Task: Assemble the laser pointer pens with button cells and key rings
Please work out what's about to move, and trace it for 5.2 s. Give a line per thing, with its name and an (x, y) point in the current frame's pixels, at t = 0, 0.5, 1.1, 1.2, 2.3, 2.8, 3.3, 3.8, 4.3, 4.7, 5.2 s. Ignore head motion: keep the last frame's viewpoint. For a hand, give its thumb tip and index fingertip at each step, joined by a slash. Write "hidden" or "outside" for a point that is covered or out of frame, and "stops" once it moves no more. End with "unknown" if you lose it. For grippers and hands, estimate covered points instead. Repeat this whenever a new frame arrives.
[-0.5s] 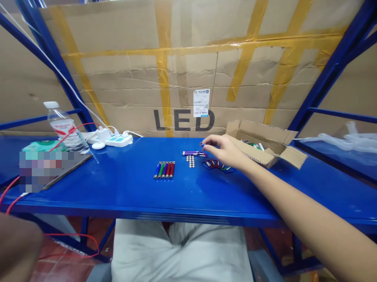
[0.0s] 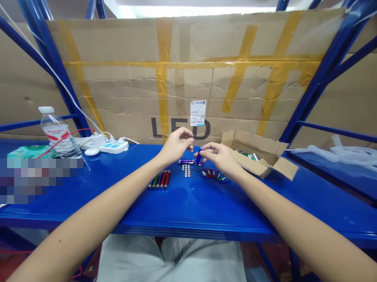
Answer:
blue laser pointer body: (199, 157) (198, 157) (198, 157) (199, 155) (184, 145) (188, 140) (192, 146) (191, 148) (190, 148) (190, 148) (197, 149)
blue pointer end cap: hidden hidden hidden hidden hidden (199, 164) (204, 149) (202, 155) (202, 152) (203, 150) (203, 148)
left hand: (196, 138)/(193, 135) (195, 147)/(192, 139) (199, 151)/(195, 148) (202, 161)/(198, 152) (185, 143)/(192, 140) (190, 143)/(191, 137) (192, 147)/(194, 149) (199, 151)/(196, 153) (198, 150)/(193, 158) (199, 149)/(191, 157) (200, 146)/(197, 155)
right hand: (199, 151)/(202, 150) (198, 154)/(201, 152) (198, 153)/(200, 152) (199, 152)/(199, 153) (204, 179)/(202, 180) (201, 166)/(203, 170) (203, 157)/(200, 150) (197, 160)/(196, 152) (198, 159)/(192, 156) (199, 158)/(193, 156) (203, 150)/(202, 153)

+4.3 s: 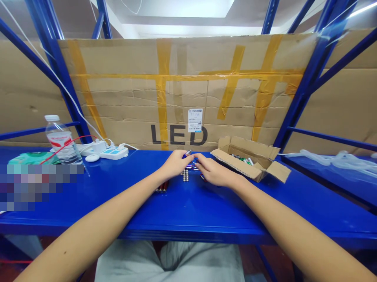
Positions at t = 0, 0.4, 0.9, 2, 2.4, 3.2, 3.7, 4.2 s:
blue laser pointer body: (188, 154) (188, 154) (194, 155) (188, 155) (188, 155) (195, 157) (194, 155) (202, 160)
left hand: (195, 156)/(190, 164) (196, 155)/(189, 163) (197, 152)/(194, 161) (192, 158)/(187, 162) (195, 156)/(190, 162) (196, 157)/(192, 161) (191, 151)/(190, 155) (198, 163)/(201, 163)
right hand: (196, 164)/(190, 161) (197, 164)/(190, 162) (200, 156)/(199, 159) (197, 165)/(188, 161) (198, 163)/(191, 161) (199, 159)/(194, 153) (197, 162)/(197, 158) (208, 163)/(200, 154)

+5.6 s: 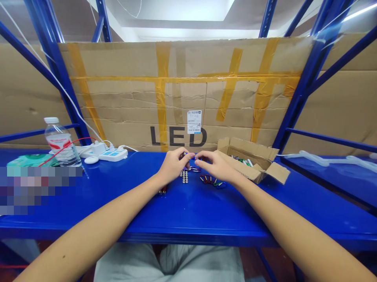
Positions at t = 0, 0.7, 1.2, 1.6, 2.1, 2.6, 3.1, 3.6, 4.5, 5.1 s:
blue laser pointer body: (194, 158) (204, 148) (194, 160) stops
left hand: (195, 154)/(193, 159) (176, 140)/(182, 148) (172, 137)/(188, 146) (169, 135)/(188, 144) (172, 137)/(188, 146) stops
right hand: (196, 161)/(194, 162) (204, 148)/(207, 155) (196, 164)/(202, 165) (198, 163)/(201, 165) (196, 165)/(201, 166) (196, 164)/(199, 167) (197, 162)/(198, 166) (200, 162)/(199, 165) (199, 161)/(200, 167) (201, 161)/(201, 167)

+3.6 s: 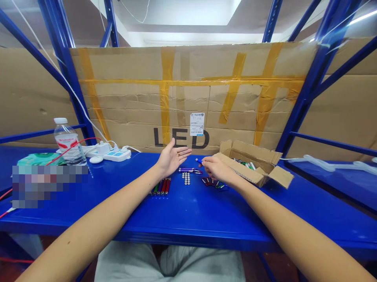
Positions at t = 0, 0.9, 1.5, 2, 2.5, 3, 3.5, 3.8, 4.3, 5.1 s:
blue laser pointer body: (199, 161) (199, 161) (199, 162) (202, 159) (202, 161) (202, 161) (201, 157) (191, 159) (189, 157) (189, 169)
blue pointer end cap: hidden hidden hidden hidden hidden hidden hidden hidden (193, 157) (194, 169)
left hand: (174, 138)/(189, 146) (173, 138)/(190, 146) (174, 139)/(189, 147) (175, 139)/(188, 147) (174, 139)/(188, 146) (173, 139)/(187, 145) (181, 143)/(188, 148) (187, 160)/(191, 157) (185, 157)/(187, 157) (185, 166)/(186, 167)
right hand: (202, 164)/(201, 167) (201, 163)/(202, 169) (203, 163)/(203, 169) (206, 160)/(204, 167) (205, 162)/(204, 168) (204, 162)/(204, 168) (202, 159)/(201, 164) (192, 160)/(190, 158) (195, 157)/(193, 158) (199, 164)/(197, 166)

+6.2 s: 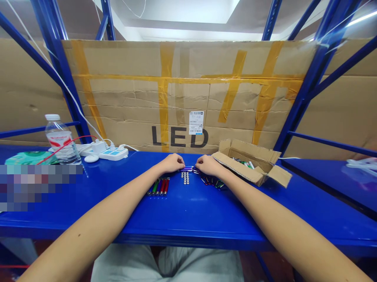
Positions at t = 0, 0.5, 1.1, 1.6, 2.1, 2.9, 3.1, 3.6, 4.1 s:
red laser pointer body: (167, 186) (167, 186) (167, 186) (166, 187) (172, 191) (200, 178) (205, 165) (201, 166) (200, 168)
small silver metal piece: hidden hidden hidden hidden hidden (178, 189) (186, 195) (190, 192) (190, 192)
left hand: (184, 166)/(184, 167) (184, 165)/(183, 168) (174, 168)/(174, 169) (168, 178)/(167, 178) (170, 178)/(167, 177) (179, 189)/(172, 178) (187, 194)/(179, 181) (184, 180)/(186, 182) (183, 182)/(184, 183)
right hand: (197, 165)/(196, 169) (197, 166)/(192, 170) (195, 161)/(189, 163) (176, 183)/(165, 185) (177, 183)/(169, 188) (206, 184)/(194, 175) (208, 172)/(204, 170) (204, 171)/(201, 170) (203, 173)/(199, 171)

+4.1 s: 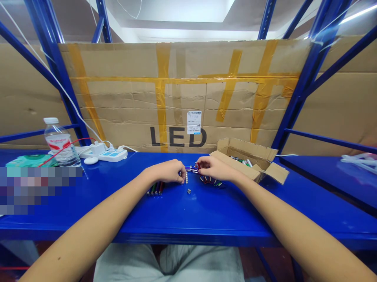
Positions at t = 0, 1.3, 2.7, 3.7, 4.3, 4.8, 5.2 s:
silver button cell: hidden (182, 181) (183, 181) (194, 163) hidden hidden hidden
left hand: (182, 182)/(183, 183) (180, 172)/(182, 174) (179, 183)/(184, 184) (192, 166)/(197, 165) (180, 185)/(184, 186) (181, 182)/(182, 184) (192, 166)/(196, 167)

